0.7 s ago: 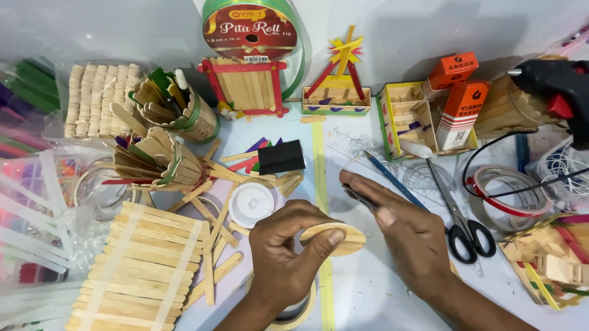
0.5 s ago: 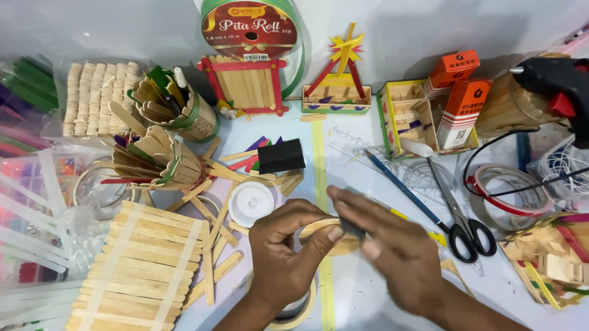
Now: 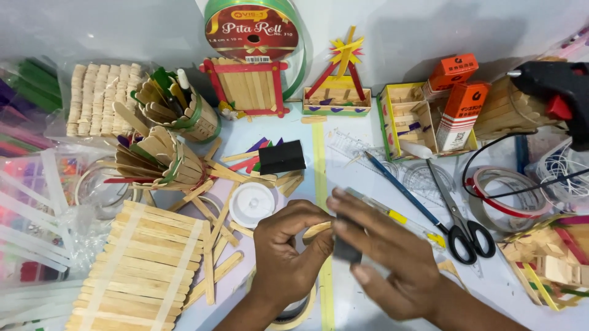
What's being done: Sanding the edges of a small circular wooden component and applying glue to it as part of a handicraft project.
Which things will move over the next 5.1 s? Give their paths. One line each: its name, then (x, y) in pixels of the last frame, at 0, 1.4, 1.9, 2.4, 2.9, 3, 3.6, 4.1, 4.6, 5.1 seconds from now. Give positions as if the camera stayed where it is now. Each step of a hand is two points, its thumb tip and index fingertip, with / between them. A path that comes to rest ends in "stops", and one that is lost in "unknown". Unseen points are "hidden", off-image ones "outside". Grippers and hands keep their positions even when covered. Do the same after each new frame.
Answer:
round wooden disc: (324, 234) (323, 232) (324, 230) (322, 235) (326, 221) (325, 219) (334, 227) (290, 205) (313, 222) (328, 241)
small dark sandpaper piece: (346, 245) (345, 239) (345, 209) (342, 218) (347, 204) (346, 204) (356, 224) (316, 221) hidden hidden
yellow utility knife: (397, 216) (397, 216) (397, 216) (397, 216) (397, 216) (397, 216) (389, 213) (385, 211) (381, 201) (380, 224)
left hand: (337, 226)/(339, 231) (335, 223)/(338, 225) (339, 217)/(337, 216) (331, 216)/(333, 224) (346, 217)/(335, 207) (340, 215)/(332, 205) (335, 214)/(323, 185) (284, 186)/(286, 176) (315, 208)/(318, 189) (330, 221)/(339, 195)
right hand: (356, 267)/(337, 224) (353, 260)/(335, 220) (353, 219)/(338, 194) (347, 231)/(337, 197) (359, 217)/(342, 192) (360, 220)/(344, 192) (369, 238)/(343, 206) (364, 209)/(368, 190) (377, 205)/(369, 192) (381, 230)/(362, 217)

